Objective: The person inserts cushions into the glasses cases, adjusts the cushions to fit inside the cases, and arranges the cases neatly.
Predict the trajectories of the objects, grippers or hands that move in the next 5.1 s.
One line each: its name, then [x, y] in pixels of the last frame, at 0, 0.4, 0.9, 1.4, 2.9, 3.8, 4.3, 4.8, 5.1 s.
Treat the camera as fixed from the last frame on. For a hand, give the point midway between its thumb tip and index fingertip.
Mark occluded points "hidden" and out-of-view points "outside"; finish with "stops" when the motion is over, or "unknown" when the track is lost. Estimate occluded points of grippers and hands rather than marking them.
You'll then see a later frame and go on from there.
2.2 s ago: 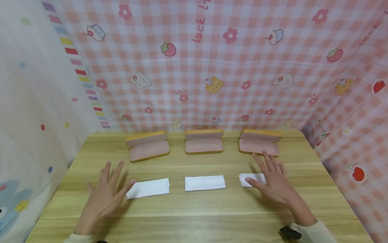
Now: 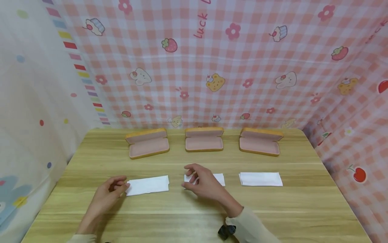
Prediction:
folded white cloth cushion: [147, 185] [147, 185] [147, 185] [148, 185] [148, 185] [148, 182] [147, 175] [148, 167] [148, 162]
left hand: [131, 178] [130, 178] [131, 179] [131, 181] [133, 180] [133, 181] [131, 174] [133, 167] [133, 161]
right hand: [183, 173] [176, 173] [168, 174] [167, 175] [167, 172] [167, 174] [166, 167] [167, 159] [167, 155]

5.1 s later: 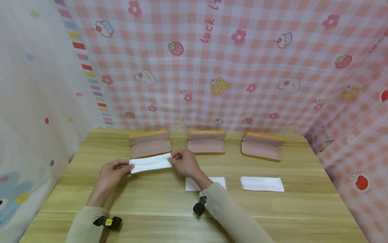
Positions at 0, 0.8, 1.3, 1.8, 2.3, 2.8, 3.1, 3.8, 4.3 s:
folded white cloth cushion: [150, 163] [151, 153] [151, 148] [150, 147] [150, 149] stops
left hand: [135, 162] [136, 153] [135, 148] [135, 146] [136, 147] [137, 148] [135, 148] [131, 142] [132, 138]
right hand: [170, 157] [169, 147] [168, 142] [167, 141] [166, 142] [167, 142] [168, 143] [167, 141] [168, 132]

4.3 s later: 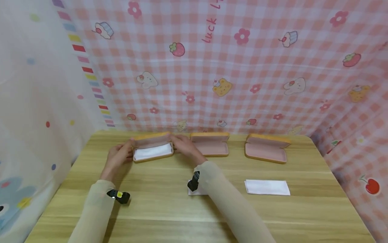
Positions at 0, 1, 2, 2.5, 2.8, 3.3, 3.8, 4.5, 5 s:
left hand: [134, 140] [136, 141] [135, 144] [137, 146] [136, 147] [137, 151] [137, 153] [137, 152] [134, 149]
right hand: [170, 134] [168, 136] [169, 138] [170, 139] [170, 141] [170, 144] stops

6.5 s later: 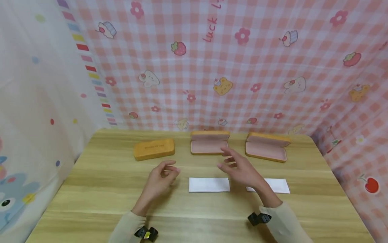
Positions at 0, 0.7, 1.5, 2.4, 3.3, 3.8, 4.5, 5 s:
folded white cloth cushion: [209, 185] [209, 185] [209, 186] [213, 190] [215, 189] [216, 186] [212, 173] [214, 170]
left hand: [177, 165] [188, 175] [190, 179] [190, 182] [191, 184] [193, 180] [189, 169] [189, 164]
right hand: [217, 155] [223, 172] [223, 179] [225, 178] [224, 181] [225, 177] [223, 168] [224, 164]

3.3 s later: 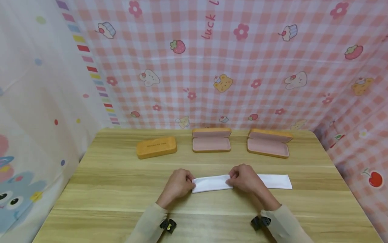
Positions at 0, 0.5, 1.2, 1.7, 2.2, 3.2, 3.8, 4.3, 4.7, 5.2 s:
folded white cloth cushion: [212, 183] [212, 179] [210, 170] [210, 165] [212, 159] [210, 148] [210, 145] stops
left hand: [193, 181] [195, 177] [191, 167] [191, 161] [193, 154] [193, 146] [195, 142] stops
right hand: [226, 178] [226, 174] [224, 166] [225, 161] [227, 155] [225, 144] [224, 140] stops

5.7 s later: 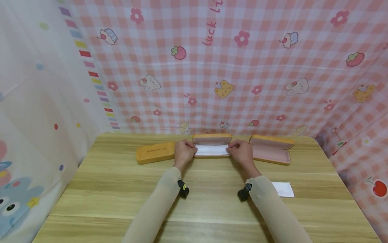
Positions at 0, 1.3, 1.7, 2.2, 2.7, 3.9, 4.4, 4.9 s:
left hand: [195, 147] [193, 140] [194, 138] [194, 138] [194, 138] [194, 143] [194, 144] [194, 147]
right hand: [225, 147] [226, 139] [227, 136] [228, 136] [226, 137] [227, 141] [227, 144] [226, 147]

